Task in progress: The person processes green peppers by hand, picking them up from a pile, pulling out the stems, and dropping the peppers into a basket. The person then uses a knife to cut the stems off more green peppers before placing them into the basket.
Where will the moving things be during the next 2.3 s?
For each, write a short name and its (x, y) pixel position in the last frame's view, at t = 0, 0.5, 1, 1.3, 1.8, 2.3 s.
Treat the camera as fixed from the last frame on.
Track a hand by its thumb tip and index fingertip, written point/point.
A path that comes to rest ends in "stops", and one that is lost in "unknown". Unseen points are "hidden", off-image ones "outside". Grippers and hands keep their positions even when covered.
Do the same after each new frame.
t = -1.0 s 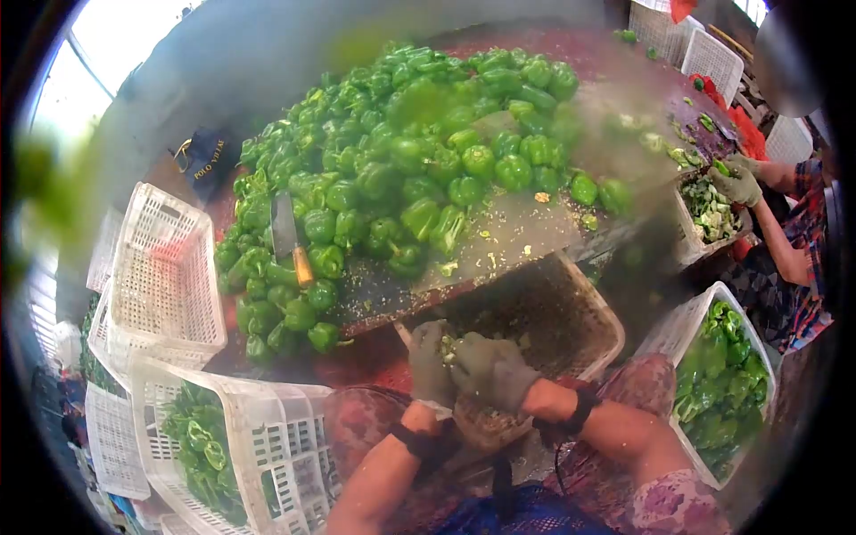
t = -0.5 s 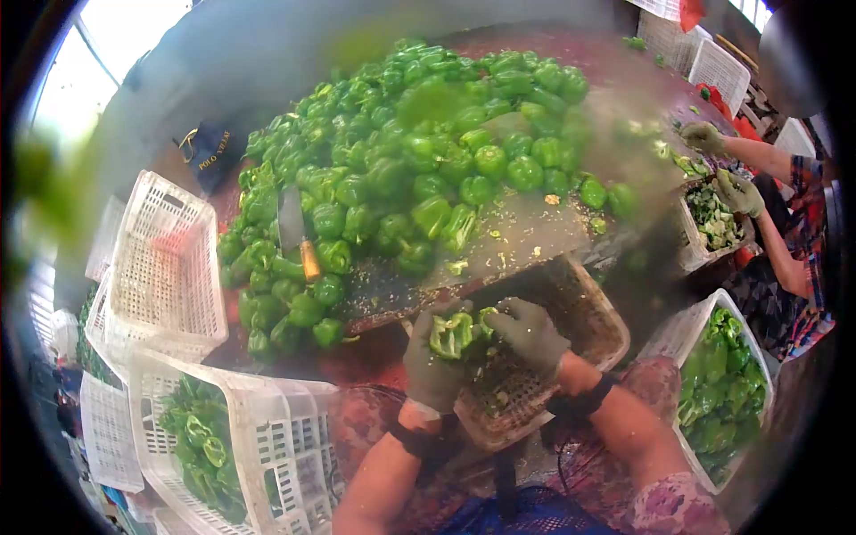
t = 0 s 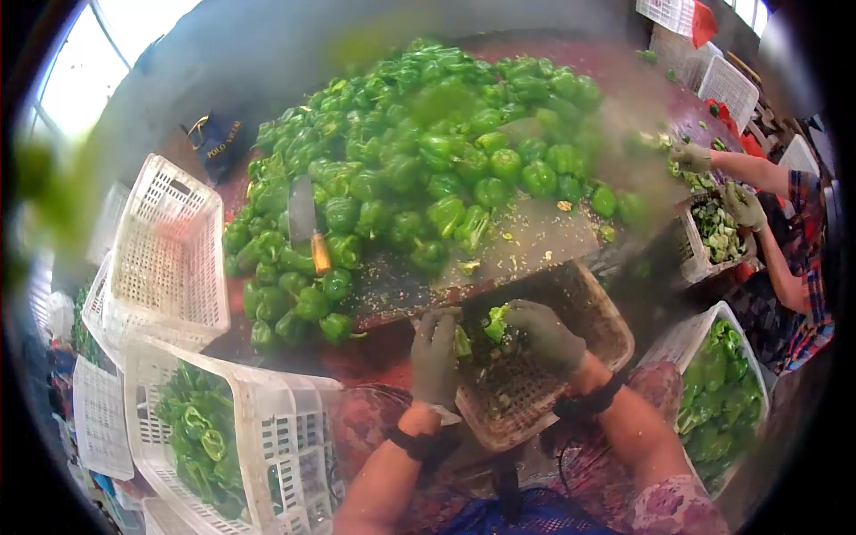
split green pepper: (479, 332) (495, 331) (495, 339) (209, 397) hidden hidden
green pepper: (472, 227) (472, 227) (472, 227) (472, 227) (472, 227) (465, 335)
left hand: (446, 319)/(454, 313) (499, 341)/(490, 318) (495, 343)/(487, 331) (254, 388)/(247, 346) (423, 334)/(454, 315) (454, 318)/(451, 304)
right hand: (505, 316)/(493, 320) (504, 323)/(496, 323) (497, 323)/(502, 319) (495, 316)/(506, 295) (458, 253)/(474, 237) (468, 369)/(471, 344)

